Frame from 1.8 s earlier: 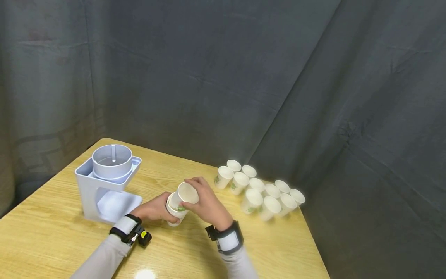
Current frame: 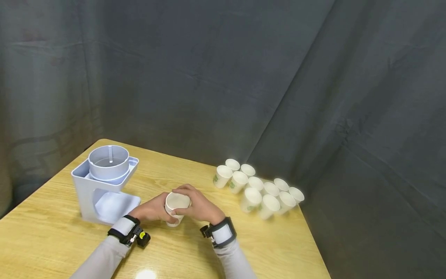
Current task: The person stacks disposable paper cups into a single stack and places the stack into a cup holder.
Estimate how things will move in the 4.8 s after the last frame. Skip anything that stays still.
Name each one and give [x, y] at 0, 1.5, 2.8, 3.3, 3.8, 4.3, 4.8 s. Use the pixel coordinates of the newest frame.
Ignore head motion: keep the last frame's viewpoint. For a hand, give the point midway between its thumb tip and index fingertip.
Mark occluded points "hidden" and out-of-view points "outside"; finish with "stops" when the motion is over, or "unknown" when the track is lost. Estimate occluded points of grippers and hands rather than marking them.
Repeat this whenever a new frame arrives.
white paper cup with green logo: [222, 176] [217, 176] [214, 192] [210, 195] [207, 187] [198, 184] [187, 193]
right hand: [173, 203] [218, 175] [216, 191] [209, 194] [208, 183] [201, 180] [185, 191]

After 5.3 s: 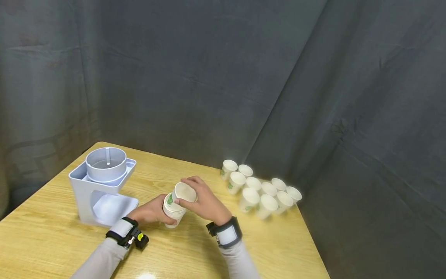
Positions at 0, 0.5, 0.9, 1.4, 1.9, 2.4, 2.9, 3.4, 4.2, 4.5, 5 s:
white paper cup with green logo: [181, 196] [179, 198] [177, 200] [175, 204] [175, 202] hidden hidden hidden hidden hidden hidden
white paper cup with green logo: [249, 199] [249, 199] [249, 199] [249, 199] [249, 199] [249, 199] [245, 200] [244, 200] [239, 203] [235, 204] [223, 201]
right hand: [178, 193] [174, 196] [172, 198] [170, 203] [177, 196] [219, 183] [241, 192] [244, 195] [238, 199] [235, 198] [224, 191]

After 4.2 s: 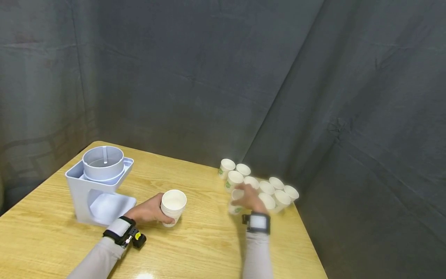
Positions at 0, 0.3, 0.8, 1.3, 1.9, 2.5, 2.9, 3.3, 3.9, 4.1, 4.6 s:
white paper cup with green logo: [237, 201] [233, 203] [220, 200] [209, 192] [202, 185] [188, 188] [183, 192] [180, 194] [175, 198] [175, 198] [172, 201]
right hand: [236, 198] [232, 197] [222, 190] [213, 182] [211, 174] [196, 179] [186, 185] [177, 190] [170, 196] [170, 196] [167, 201]

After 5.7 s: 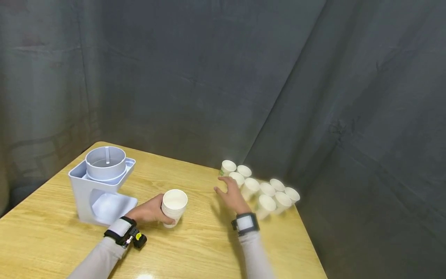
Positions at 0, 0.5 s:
right hand: [218, 184] [231, 179]

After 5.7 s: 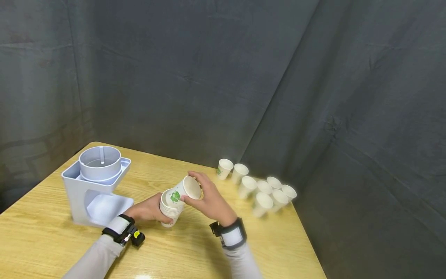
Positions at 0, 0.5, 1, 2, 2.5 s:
white paper cup with green logo: [185, 191] [180, 193] [174, 196] [172, 199] hidden
right hand: [185, 187] [177, 191] [172, 193] [172, 195] [214, 180]

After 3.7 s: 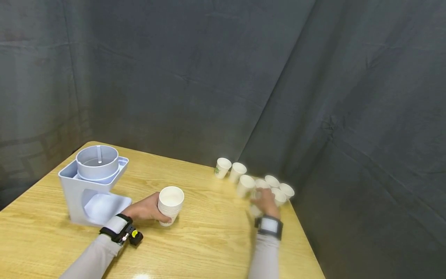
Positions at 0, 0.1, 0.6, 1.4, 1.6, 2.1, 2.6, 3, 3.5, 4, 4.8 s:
white paper cup with green logo: [256, 204] [256, 204] [251, 203] [232, 202] [227, 202] [220, 197] [210, 188] [200, 184] [183, 189] [179, 191] [168, 199]
right hand: [257, 197] [257, 197] [252, 197] [233, 194] [228, 194] [220, 189] [213, 182] [208, 179] [189, 184] [177, 188] [165, 195]

